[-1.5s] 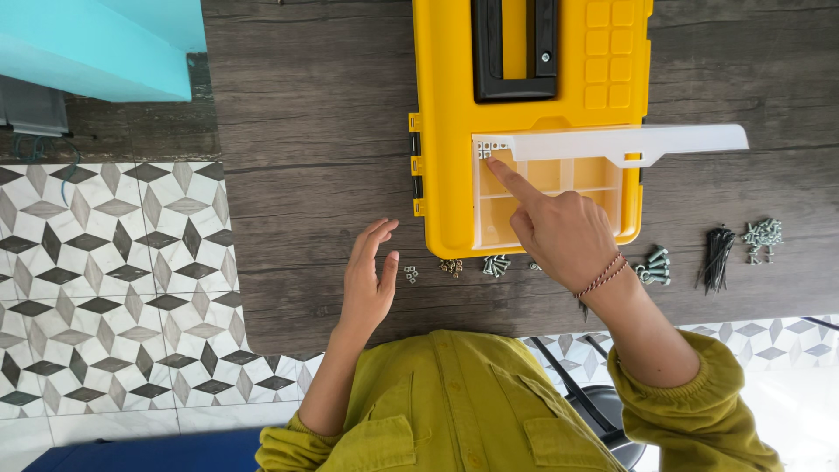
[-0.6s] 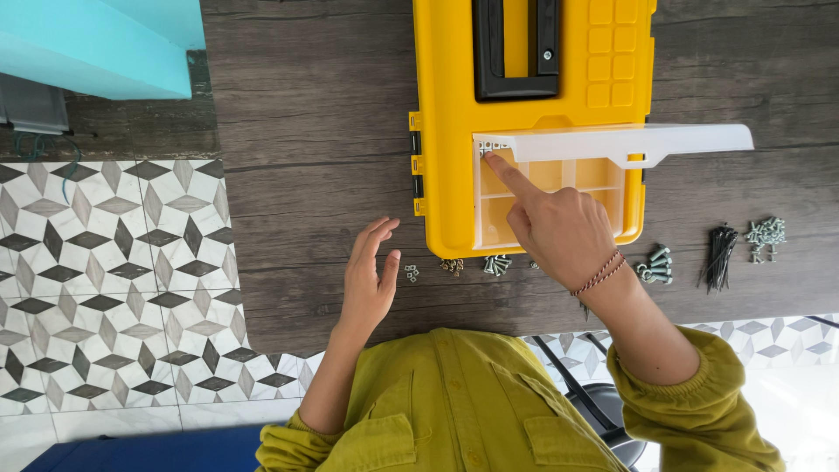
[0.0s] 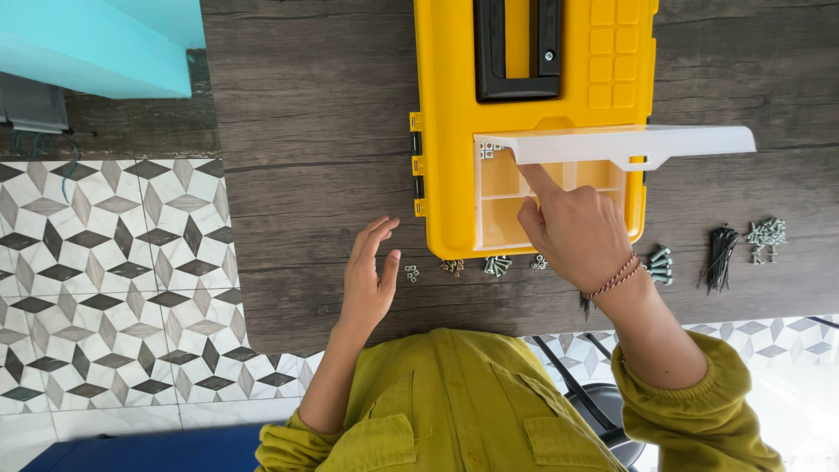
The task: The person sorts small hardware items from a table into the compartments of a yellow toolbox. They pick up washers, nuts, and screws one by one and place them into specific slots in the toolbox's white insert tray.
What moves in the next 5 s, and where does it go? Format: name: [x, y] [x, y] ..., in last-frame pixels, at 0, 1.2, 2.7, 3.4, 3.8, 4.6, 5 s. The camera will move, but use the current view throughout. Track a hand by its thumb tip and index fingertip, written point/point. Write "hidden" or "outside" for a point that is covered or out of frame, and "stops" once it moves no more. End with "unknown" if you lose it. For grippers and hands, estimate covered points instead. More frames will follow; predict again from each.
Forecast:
small silver square nut: [413, 279] [413, 279] [413, 279] [413, 279] [413, 279] [424, 290] [532, 257]
left hand: [399, 248]/[397, 223] [401, 251]/[398, 224] [403, 253]/[398, 225] [397, 252]/[399, 227] [381, 277]/[385, 253] [376, 286]/[379, 262] [395, 282]/[398, 258]
right hand: [530, 203]/[520, 156] [516, 207]/[503, 153] [517, 213]/[506, 158] [516, 284]/[511, 264] [433, 268]/[437, 257] [427, 264]/[432, 262] [531, 195]/[540, 190]

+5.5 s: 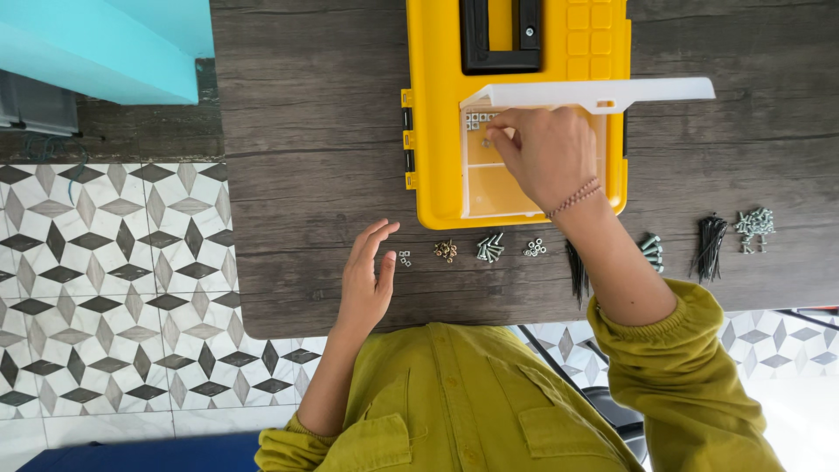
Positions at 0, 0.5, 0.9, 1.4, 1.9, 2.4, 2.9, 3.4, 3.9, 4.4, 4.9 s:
small silver square nut: [486, 142] [487, 131] [484, 122] [483, 124] [486, 118] [482, 115] [481, 114] [480, 116] [480, 119] stops
right hand: [492, 130]/[496, 124] [520, 192]/[497, 153] [524, 191]/[501, 148] [524, 191]/[499, 147] [516, 187]/[496, 142] [512, 189]/[496, 143] [508, 188]/[492, 140] [509, 190]/[495, 141] stops

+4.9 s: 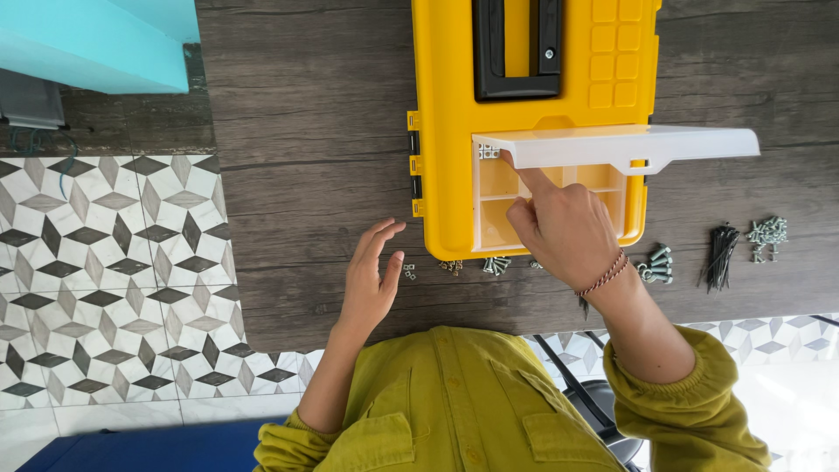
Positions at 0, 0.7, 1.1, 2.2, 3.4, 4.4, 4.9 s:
small silver square nut: [494, 155] [503, 174] stops
small silver square nut: [413, 277] [413, 277] [413, 277] [413, 277] [428, 262] [485, 283] [508, 187]
left hand: [402, 251]/[402, 227] [404, 254]/[403, 228] [409, 265]/[409, 238] [408, 266]/[406, 239] [378, 283]/[382, 259] [395, 282]/[398, 258] [410, 280]/[412, 253]
right hand: [521, 203]/[510, 149] [539, 231]/[531, 175] [523, 210]/[526, 146] [519, 208]/[524, 149] [427, 269]/[437, 258] [491, 264]/[496, 261] [508, 160]/[515, 153]

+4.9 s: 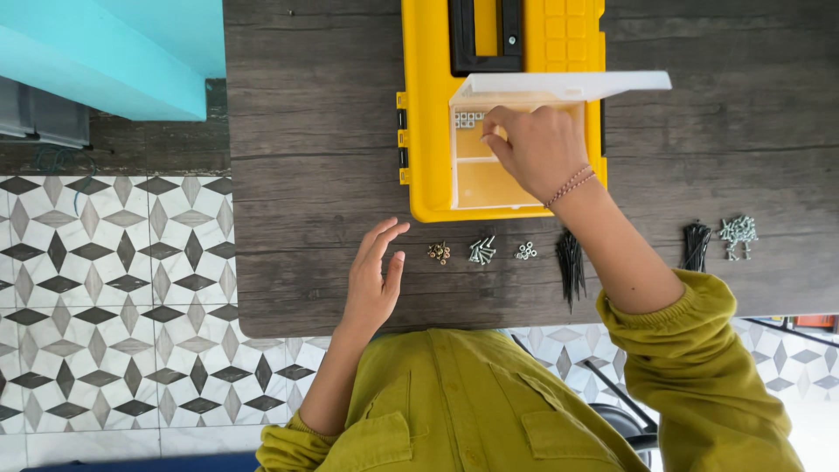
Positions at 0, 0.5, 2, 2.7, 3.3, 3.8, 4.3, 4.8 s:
small silver square nut: [484, 139] [480, 139] [479, 113] [472, 105] stops
small silver square nut: [407, 239] [407, 239] [407, 239] [407, 239] [407, 239] [407, 239] [411, 244] [456, 236]
left hand: [401, 250]/[403, 226] [405, 245]/[408, 223] [397, 227]/[405, 213] [397, 229]/[404, 214] [389, 238]/[398, 223] [369, 258]/[378, 243] [360, 262]/[368, 247] [381, 252]/[392, 238]
right hand: [488, 137]/[494, 131] [488, 138]/[485, 133] [501, 177]/[488, 135] [505, 185]/[493, 144] [489, 243]/[490, 229] [428, 253]/[429, 244] [421, 253]/[424, 248] [467, 248]/[471, 239]

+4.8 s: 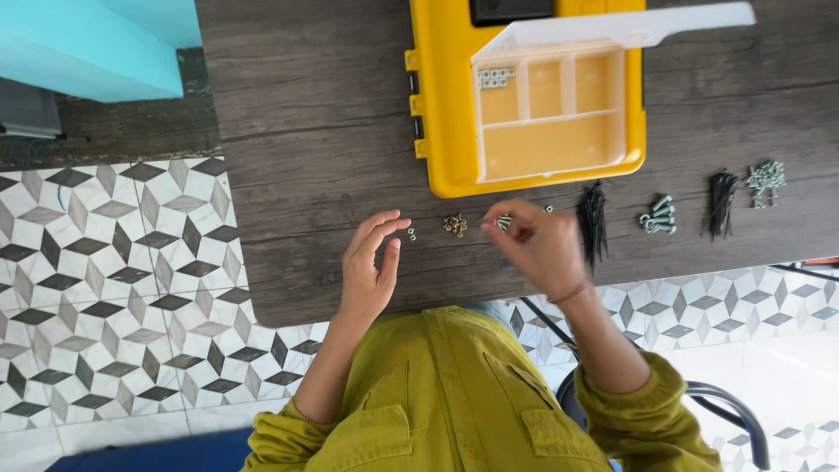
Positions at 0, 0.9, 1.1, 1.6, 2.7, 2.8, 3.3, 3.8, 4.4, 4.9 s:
small silver square nut: [484, 226] [503, 117] [498, 119] [505, 125] hidden hidden hidden hidden hidden hidden
left hand: [395, 239]/[405, 223] [402, 230]/[410, 211] [403, 225]/[410, 207] [402, 219]/[408, 203] stops
right hand: [488, 228]/[492, 218] [517, 111]/[511, 107] [542, 142]/[519, 111] [528, 176]/[510, 126] [513, 179]/[518, 131] stops

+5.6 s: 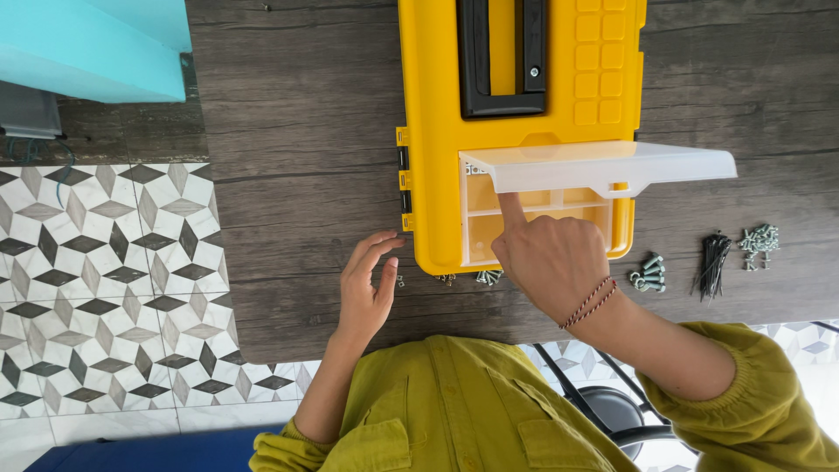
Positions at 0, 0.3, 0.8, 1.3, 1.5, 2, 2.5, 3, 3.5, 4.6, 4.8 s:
left hand: [394, 257]/[401, 244] [394, 257]/[401, 244] [395, 258]/[401, 244] [394, 258]/[400, 245] [394, 258]/[400, 244] [394, 257]/[401, 244] [394, 257]/[401, 244] [395, 258]/[402, 245] [395, 259]/[402, 245] [385, 272]/[386, 246] [383, 287]/[382, 257]
right hand: [510, 236]/[514, 188] [514, 231]/[509, 181] [521, 231]/[514, 184] [516, 231]/[514, 189] [517, 229]/[515, 188] [518, 229]/[515, 187] [516, 231]/[518, 196] [516, 232]/[516, 190] [514, 233]/[514, 190] [467, 291]/[473, 284] [440, 287]/[460, 283]

